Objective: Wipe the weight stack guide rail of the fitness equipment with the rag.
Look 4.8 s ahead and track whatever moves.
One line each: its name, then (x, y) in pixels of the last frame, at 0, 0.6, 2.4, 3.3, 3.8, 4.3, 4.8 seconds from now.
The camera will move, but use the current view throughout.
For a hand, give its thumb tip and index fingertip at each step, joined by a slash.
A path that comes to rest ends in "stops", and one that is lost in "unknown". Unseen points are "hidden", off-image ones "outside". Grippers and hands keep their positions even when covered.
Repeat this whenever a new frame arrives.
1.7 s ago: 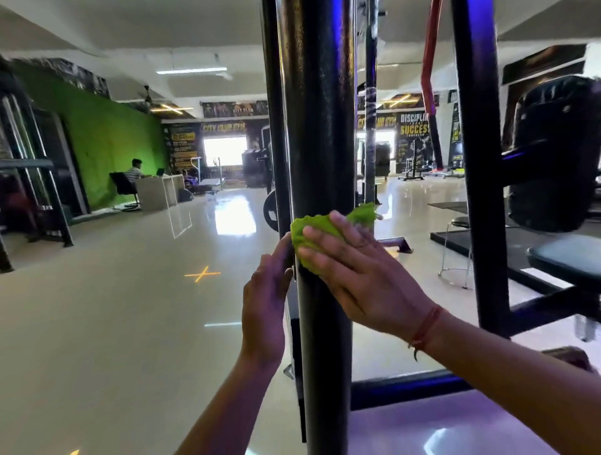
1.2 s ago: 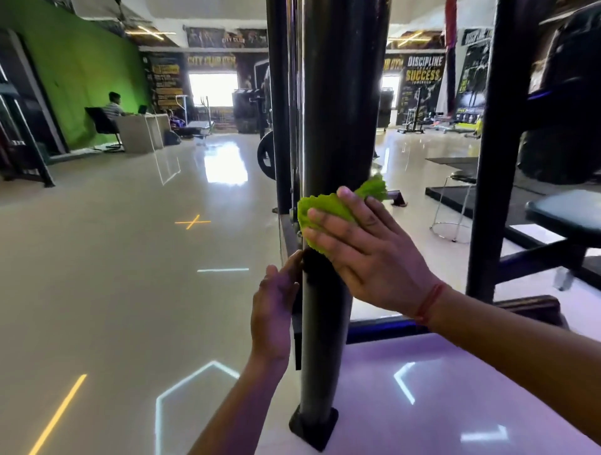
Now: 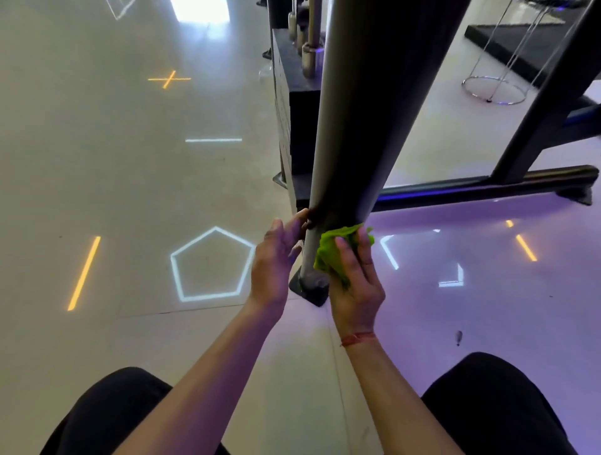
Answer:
green cleaning rag: (340, 250) (316, 283) (294, 283) (295, 261) stops
left hand: (279, 222)/(307, 212) (293, 241)/(308, 231) (300, 239)/(307, 264) (274, 267)/(300, 273) (274, 257)/(297, 265) (279, 259)/(294, 271) (281, 257)/(294, 268)
right hand: (332, 262)/(345, 237) (314, 280)/(345, 270) (300, 290)/(297, 280) (289, 276)/(295, 260) (290, 276)/(295, 267) (288, 276)/(295, 269) (285, 273)/(293, 266)

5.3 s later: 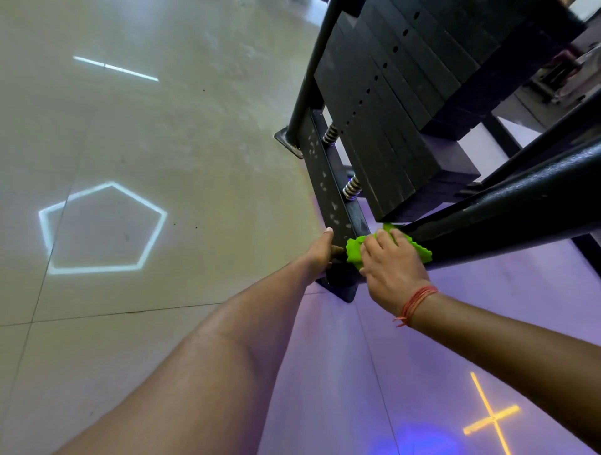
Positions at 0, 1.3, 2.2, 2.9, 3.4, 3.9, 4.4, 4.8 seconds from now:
green cleaning rag: (381, 249) (417, 238) (447, 232) (427, 239) (428, 238) (523, 199) outside outside
left hand: (329, 232)/(350, 257) (372, 229)/(374, 256) (366, 228)/(383, 243) (335, 233)/(363, 254) (342, 233)/(367, 254) (405, 204)/(431, 224) (490, 138)/(510, 186) (594, 74)/outside
right hand: (365, 261)/(369, 241) (401, 258)/(405, 244) (452, 254)/(433, 223) (436, 260)/(416, 225) (436, 260)/(418, 225) (493, 205)/(500, 212) outside outside

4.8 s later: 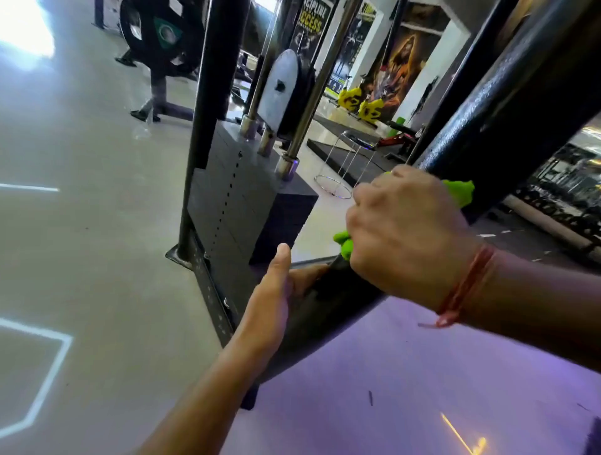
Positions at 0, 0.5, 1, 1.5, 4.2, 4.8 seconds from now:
green cleaning rag: (399, 214) (444, 156) outside hidden hidden hidden
left hand: (285, 254)/(337, 278) (342, 186)/(399, 200) outside outside unknown
right hand: (350, 223)/(364, 233) (483, 195)/(425, 161) unknown

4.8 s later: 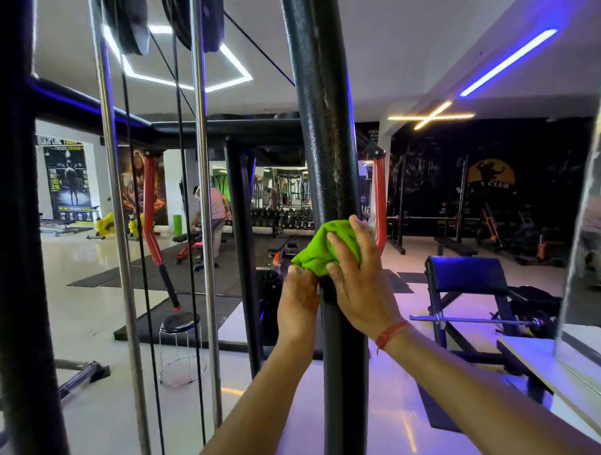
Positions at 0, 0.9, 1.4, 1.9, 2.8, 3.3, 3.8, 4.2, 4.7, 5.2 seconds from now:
green cleaning rag: (331, 248) (324, 154) (318, 117) (329, 86) (309, 30) outside outside outside outside outside
left hand: (296, 269)/(317, 261) (295, 193)/(316, 188) (294, 132)/(321, 134) (286, 59)/(308, 72) outside/(296, 4) outside outside outside outside outside
right hand: (333, 260)/(332, 232) (329, 165)/(327, 131) (330, 127)/(334, 91) (349, 97)/(337, 58) (308, 45)/(308, 3) outside outside outside outside outside

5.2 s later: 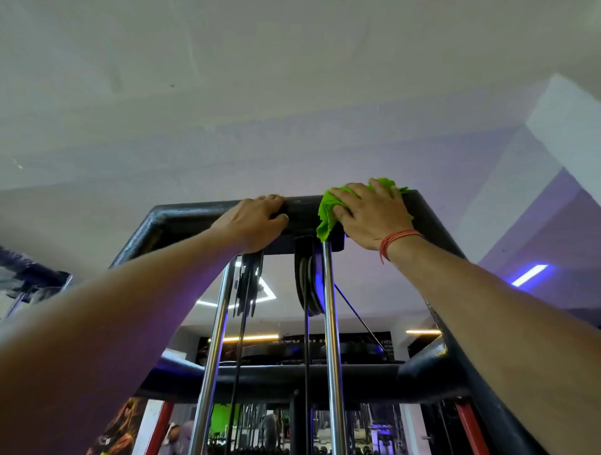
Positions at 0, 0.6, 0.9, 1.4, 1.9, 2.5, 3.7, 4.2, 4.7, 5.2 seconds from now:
green cleaning rag: (355, 205) (302, 210) (285, 211) (270, 208) (176, 218) (140, 230) (75, 311) (72, 324) outside outside
left hand: (284, 213)/(285, 206) (242, 224)/(248, 200) (228, 219)/(232, 202) (180, 232)/(183, 218) (126, 233)/(142, 232) (73, 281)/(107, 290) outside/(9, 368) outside outside outside
right hand: (338, 206)/(336, 191) (283, 214)/(283, 197) (262, 213)/(263, 200) (245, 207)/(250, 198) (148, 224)/(157, 209) (111, 245)/(129, 242) (61, 325)/(64, 307) (50, 338)/(61, 320) outside outside

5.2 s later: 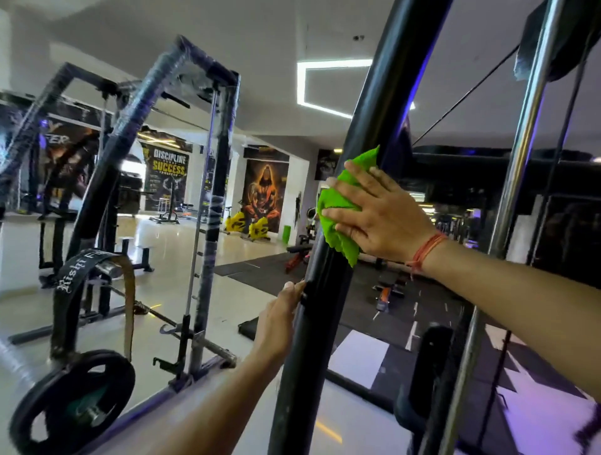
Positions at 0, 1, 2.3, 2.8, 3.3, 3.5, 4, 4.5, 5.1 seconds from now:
green cleaning rag: (346, 205) (313, 315) (293, 443) outside outside outside outside outside outside
left hand: (290, 281)/(313, 280) (269, 363)/(292, 363) outside outside outside outside outside outside outside
right hand: (338, 222)/(326, 206) (302, 328)/(295, 315) outside/(268, 440) outside outside outside outside outside outside

